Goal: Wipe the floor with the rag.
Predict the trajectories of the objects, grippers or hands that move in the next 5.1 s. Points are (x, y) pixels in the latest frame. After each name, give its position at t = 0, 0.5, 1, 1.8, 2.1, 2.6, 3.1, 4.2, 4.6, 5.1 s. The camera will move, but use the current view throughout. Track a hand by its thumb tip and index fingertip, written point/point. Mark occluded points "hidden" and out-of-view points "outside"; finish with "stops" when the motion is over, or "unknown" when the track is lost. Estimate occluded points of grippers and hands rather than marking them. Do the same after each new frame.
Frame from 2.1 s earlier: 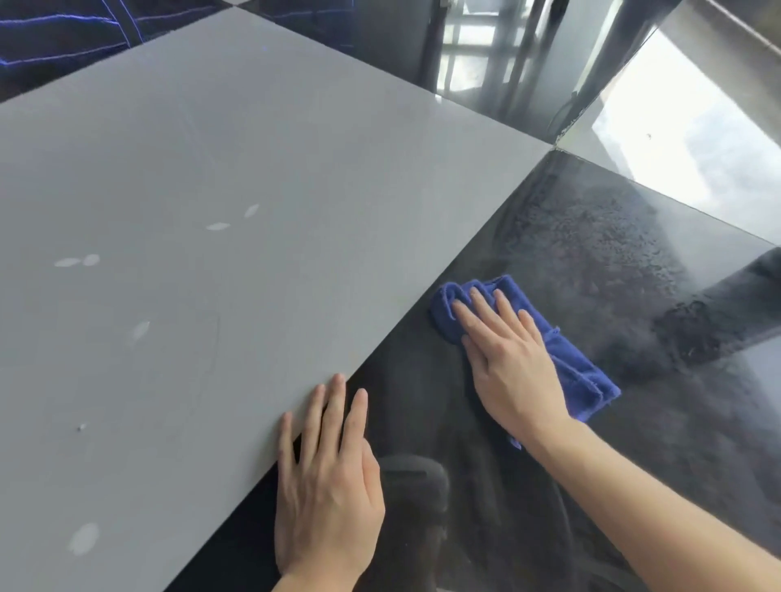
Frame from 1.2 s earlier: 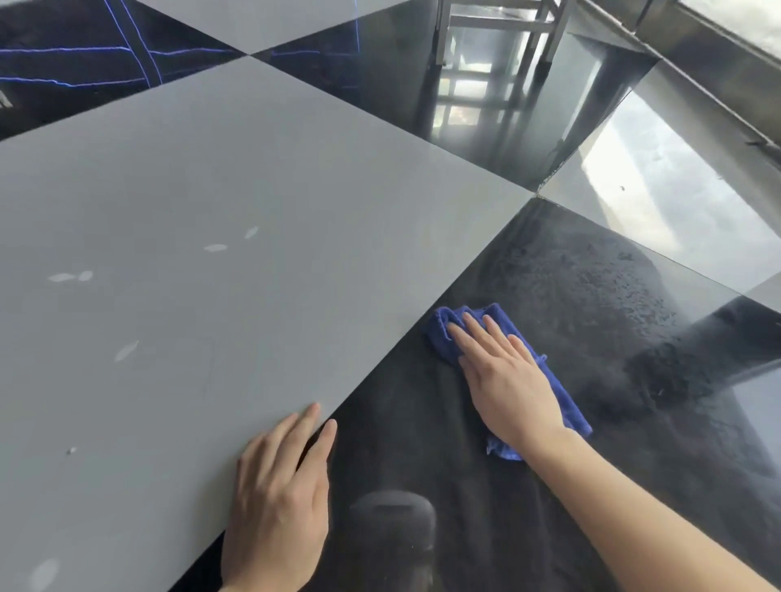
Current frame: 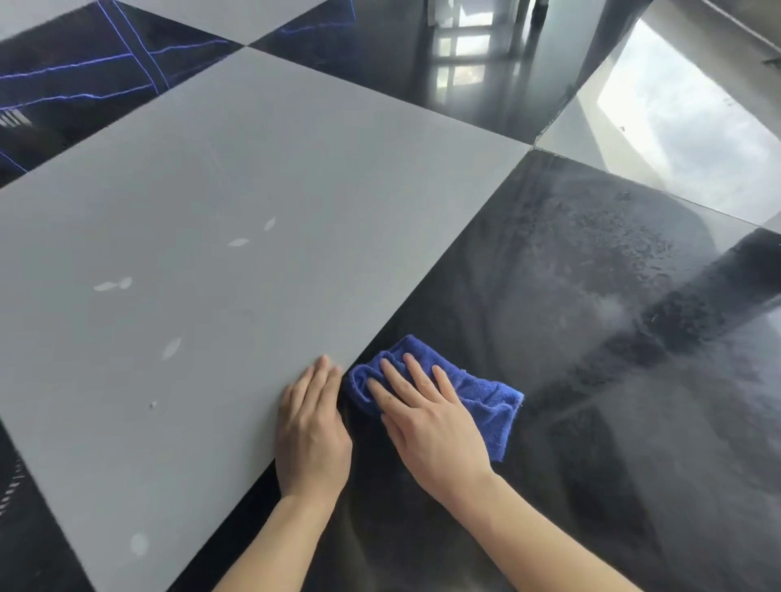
blue rag: (437, 391) (562, 521) outside outside outside outside outside outside hidden outside
left hand: (327, 407)/(333, 373) (430, 462)/(432, 423) (494, 558)/(500, 507) outside outside outside outside outside outside outside
right hand: (389, 422)/(378, 386) (534, 560)/(482, 500) outside outside outside outside outside outside unknown

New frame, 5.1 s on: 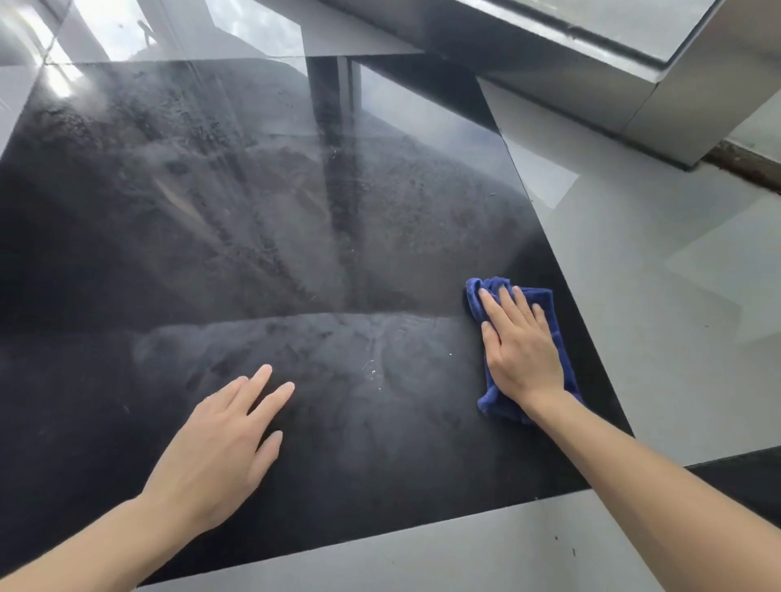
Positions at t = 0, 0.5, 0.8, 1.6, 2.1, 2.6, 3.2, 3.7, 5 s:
blue rag: (521, 345) (515, 388) (511, 460) (466, 339) (458, 451) (433, 418) (410, 347) (413, 478) (366, 464)
left hand: (273, 433)/(276, 401) (247, 432)/(237, 403) (254, 447)/(244, 414) (241, 456)/(235, 409) (241, 455)/(233, 407) (245, 454)/(236, 408) (180, 464)/(167, 411) (220, 454)/(212, 406) (111, 521)/(105, 471)
right hand: (489, 323)/(486, 291) (483, 379)/(474, 339) (477, 441)/(467, 396) (434, 327)/(432, 290) (419, 444)/(408, 399) (394, 405)/(385, 367) (375, 340)/(364, 307) (373, 467)/(356, 427) (329, 483)/(296, 452)

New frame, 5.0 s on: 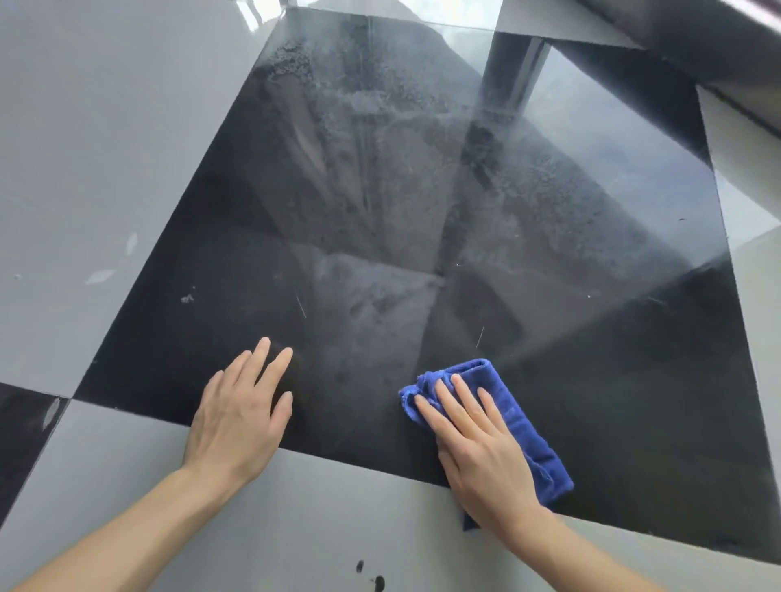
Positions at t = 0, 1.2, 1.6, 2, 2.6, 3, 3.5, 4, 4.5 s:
blue rag: (488, 430) (435, 336) (417, 429) (400, 327) (374, 330) (352, 417) (346, 324) (331, 272) (295, 398)
left hand: (284, 390)/(283, 351) (289, 395)/(286, 350) (242, 372)/(230, 335) (255, 378)/(247, 340) (250, 379)/(242, 345) (198, 353)/(192, 333) (207, 360)/(193, 330) (199, 365)/(192, 327) (168, 374)/(176, 345)
right hand: (450, 432)/(425, 395) (400, 334)/(387, 300) (368, 446)/(353, 401) (359, 337)/(347, 293) (333, 327)/(326, 295) (309, 410)/(303, 386) (306, 317)/(296, 289) (291, 272)/(281, 243) (252, 413)/(236, 381)

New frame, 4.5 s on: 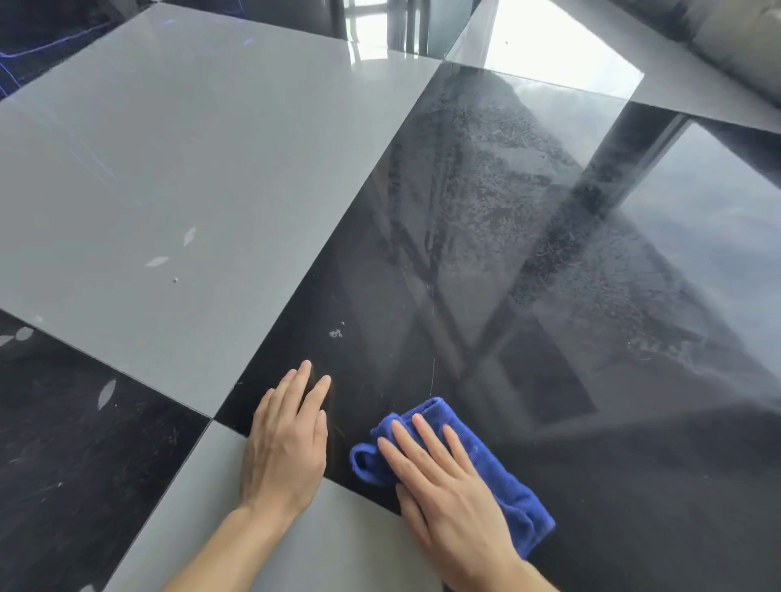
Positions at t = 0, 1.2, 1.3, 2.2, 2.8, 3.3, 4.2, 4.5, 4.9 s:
blue rag: (455, 476) (486, 459) (478, 445) (435, 338) (383, 354) (373, 372) (368, 276) (345, 354) (339, 322)
left hand: (315, 415)/(320, 382) (324, 409)/(321, 374) (324, 409)/(322, 375) (271, 382)/(270, 358) (264, 381)/(263, 355) (255, 373)/(255, 351) (257, 370)/(255, 344) (246, 368)/(251, 345) (215, 376)/(224, 348)
right hand: (405, 483)/(387, 439) (445, 416)/(495, 395) (436, 401)/(478, 383) (392, 345)/(433, 302) (347, 398)/(356, 354) (355, 382)/(356, 366) (348, 292)/(348, 269) (327, 373)/(322, 350) (321, 338)/(320, 317)

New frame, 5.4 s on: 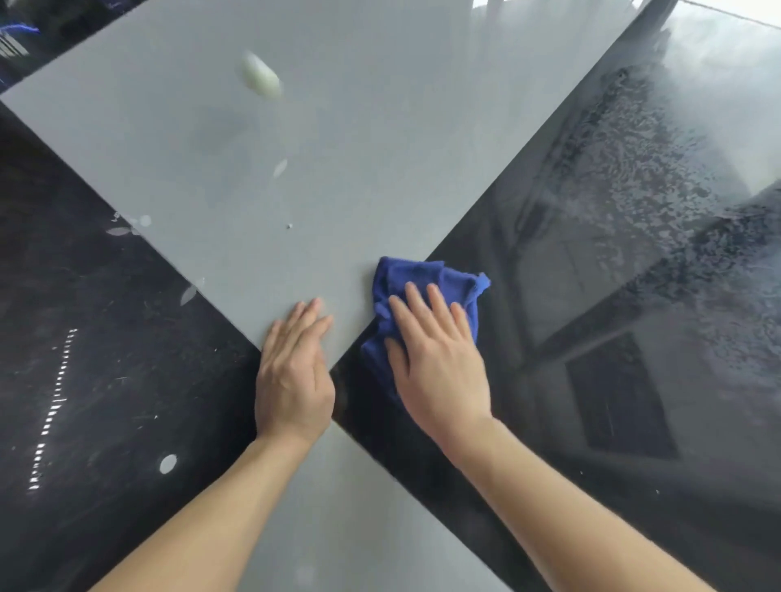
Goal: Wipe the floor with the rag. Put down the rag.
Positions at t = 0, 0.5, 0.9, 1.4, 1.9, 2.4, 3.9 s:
blue rag: (423, 315) (395, 444) (601, 585) outside outside hidden hidden
left hand: (308, 345)/(327, 318) (329, 383)/(338, 360) (430, 434)/(430, 407) (666, 589)/(666, 527) outside/(756, 589) outside unknown
right hand: (392, 344)/(396, 308) (376, 464)/(372, 448) outside/(578, 587) outside outside unknown

